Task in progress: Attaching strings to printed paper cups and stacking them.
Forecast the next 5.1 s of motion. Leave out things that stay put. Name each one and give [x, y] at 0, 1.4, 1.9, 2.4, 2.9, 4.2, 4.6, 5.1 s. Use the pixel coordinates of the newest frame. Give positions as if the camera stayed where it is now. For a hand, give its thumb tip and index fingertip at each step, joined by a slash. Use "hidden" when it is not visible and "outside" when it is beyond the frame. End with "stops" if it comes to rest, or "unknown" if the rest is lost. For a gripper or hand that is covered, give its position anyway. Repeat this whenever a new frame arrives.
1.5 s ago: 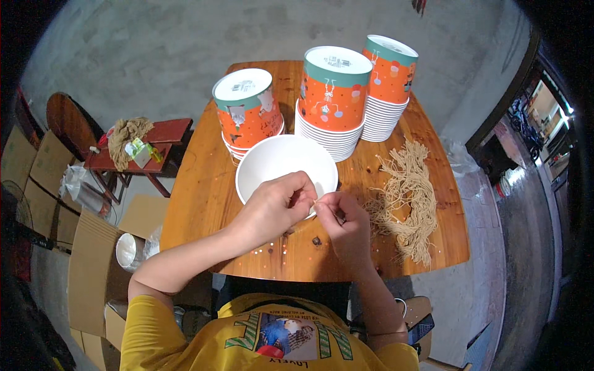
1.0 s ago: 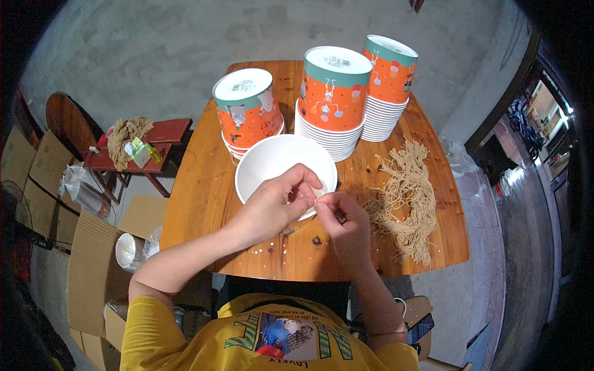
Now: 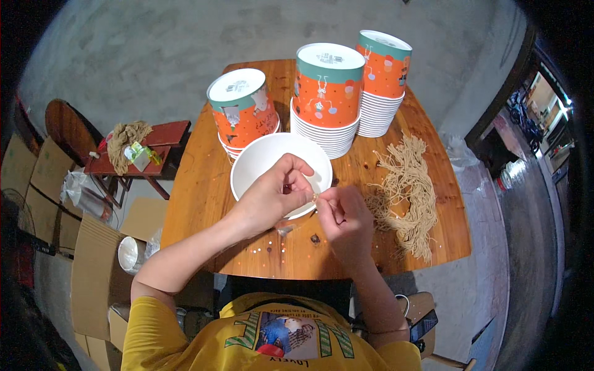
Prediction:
piece of twine: [316, 197] [320, 199] [318, 200] [322, 200] [315, 202] [317, 207] [316, 208] [293, 194]
left hand: [310, 196]/[308, 176] [314, 202]/[317, 184] [312, 198]/[314, 181] [311, 201]/[314, 191] [310, 197]/[308, 195] [317, 195]/[310, 191] [294, 225]/[287, 213] [257, 223]/[265, 207]
right hand: [322, 202]/[328, 198] [322, 200]/[326, 199] [327, 200]/[329, 198] [329, 195]/[330, 194] [326, 203]/[327, 204] [323, 214]/[326, 209] [350, 198]/[354, 193] [312, 182]/[314, 180]

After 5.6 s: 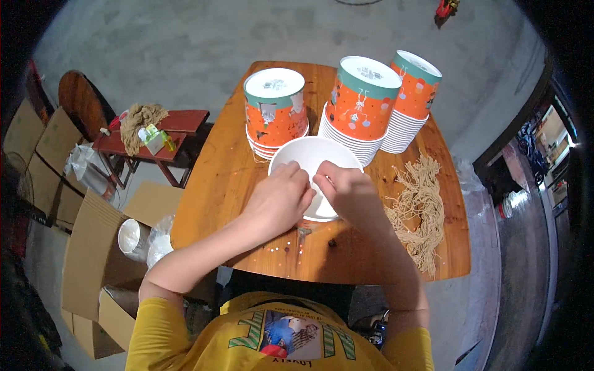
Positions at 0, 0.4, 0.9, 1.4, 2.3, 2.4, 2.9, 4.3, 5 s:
orange printed paper cup: [314, 180] [313, 181] [314, 182] [302, 189] [298, 189] [298, 189] [295, 192] [286, 193] [291, 196]
piece of twine: [313, 186] [312, 188] [313, 175] [315, 161] [335, 204] [333, 174] [341, 188] [316, 166] [321, 166]
left hand: [308, 193]/[300, 184] [298, 209]/[295, 200] [279, 213]/[283, 206] [250, 178]/[257, 174] [321, 211]/[314, 207] [328, 212]/[325, 204] [326, 219]/[316, 200] [259, 188]/[271, 180] [270, 201]/[282, 192]
right hand: [320, 178]/[326, 177] [324, 169]/[331, 169] [329, 163]/[332, 164] [365, 156]/[358, 165] [366, 171]/[369, 166] [366, 181]/[375, 169] [357, 201]/[349, 203] [320, 193]/[316, 196] [318, 198]/[320, 197]

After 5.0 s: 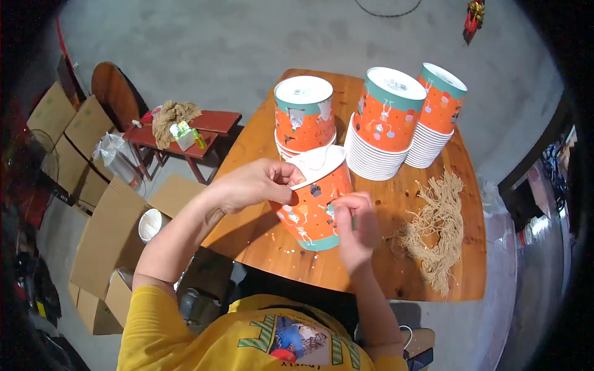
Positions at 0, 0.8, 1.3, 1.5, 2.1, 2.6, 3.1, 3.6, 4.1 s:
orange printed paper cup: [312, 198] [332, 198] [332, 200] [330, 200] [324, 190] [331, 190] [325, 189] [329, 190] [331, 190]
piece of twine: [343, 173] [365, 202] [346, 211] [347, 212] [333, 161] [357, 167] [352, 162] [343, 185] [364, 196]
left hand: [291, 201]/[303, 194] [316, 209]/[324, 196] [325, 216]/[339, 198] [325, 220]/[344, 197] [345, 219]/[347, 218] [351, 210]/[370, 193] [353, 220]/[357, 200] [362, 216]/[365, 214] [366, 220]/[364, 223]
right hand: [338, 204]/[340, 203] [330, 228]/[334, 223] [351, 223]/[357, 222] [352, 222]/[358, 223] [347, 230]/[353, 230] [358, 220]/[362, 218] [359, 214]/[360, 219] [370, 213]/[369, 208] [378, 199]/[377, 194]

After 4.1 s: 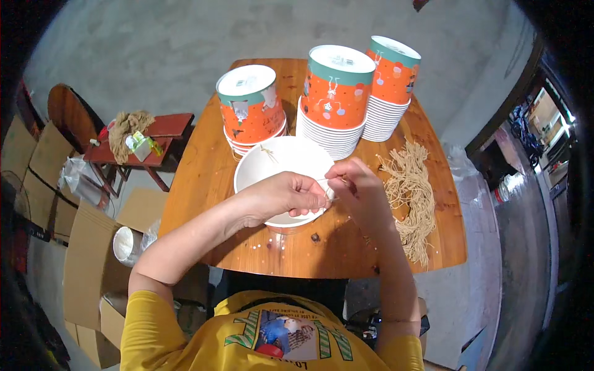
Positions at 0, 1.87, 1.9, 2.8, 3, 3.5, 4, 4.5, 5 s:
piece of twine: [320, 180] [319, 194] [319, 194] [324, 203] stops
left hand: [326, 204]/[325, 208] [312, 211]/[311, 204] [312, 210]/[310, 204] [319, 211]/[319, 194] [322, 210]/[319, 188] [321, 211]/[318, 188] [320, 212]/[319, 190] [317, 214]/[320, 197] [312, 209]/[314, 207]
right hand: [335, 181]/[334, 176] [322, 211]/[331, 209] [321, 211]/[331, 209] [327, 209]/[334, 207] [332, 212]/[338, 205] [331, 214]/[333, 209] stops

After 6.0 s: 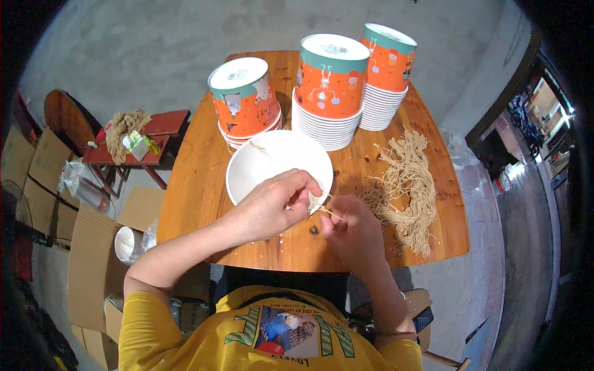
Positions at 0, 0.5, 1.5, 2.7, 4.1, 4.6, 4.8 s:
piece of twine: [326, 204] [329, 196] [325, 197] [326, 193] stops
left hand: [303, 203]/[313, 194] [318, 210]/[319, 203] [316, 209]/[315, 207] [312, 209]/[312, 206] [315, 210]/[310, 202] stops
right hand: [324, 218]/[331, 207] [335, 206]/[340, 198] [330, 213]/[335, 204] [331, 214]/[335, 207] [325, 211]/[332, 202] [325, 214]/[331, 206] [326, 215]/[329, 209]

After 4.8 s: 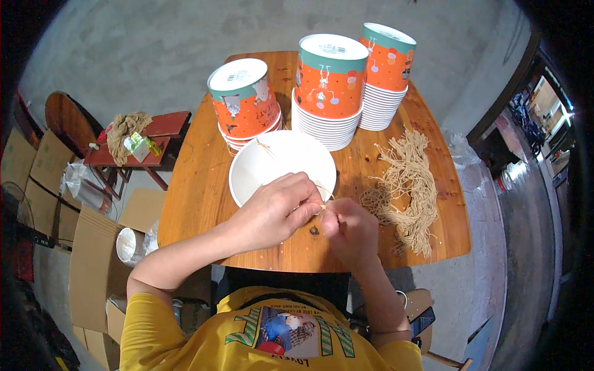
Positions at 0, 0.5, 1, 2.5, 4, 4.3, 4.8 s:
orange printed paper cup: [282, 173] [280, 172] [280, 173] [278, 183] [284, 189] [268, 215] [235, 70]
piece of twine: [325, 190] [320, 188] [313, 182] [306, 181] [286, 190] [289, 184] [265, 145]
left hand: [317, 211]/[309, 205] [315, 210]/[306, 205] [310, 213]/[304, 207] [297, 220]/[294, 219] [288, 244]/[285, 234] [252, 209]/[249, 199] [186, 79]/[198, 78]
right hand: [325, 216]/[329, 210] [324, 210]/[327, 211] [325, 212]/[329, 210] [329, 217]/[327, 208] [288, 183]/[294, 181] [309, 177]/[312, 184] [298, 80]/[279, 81]

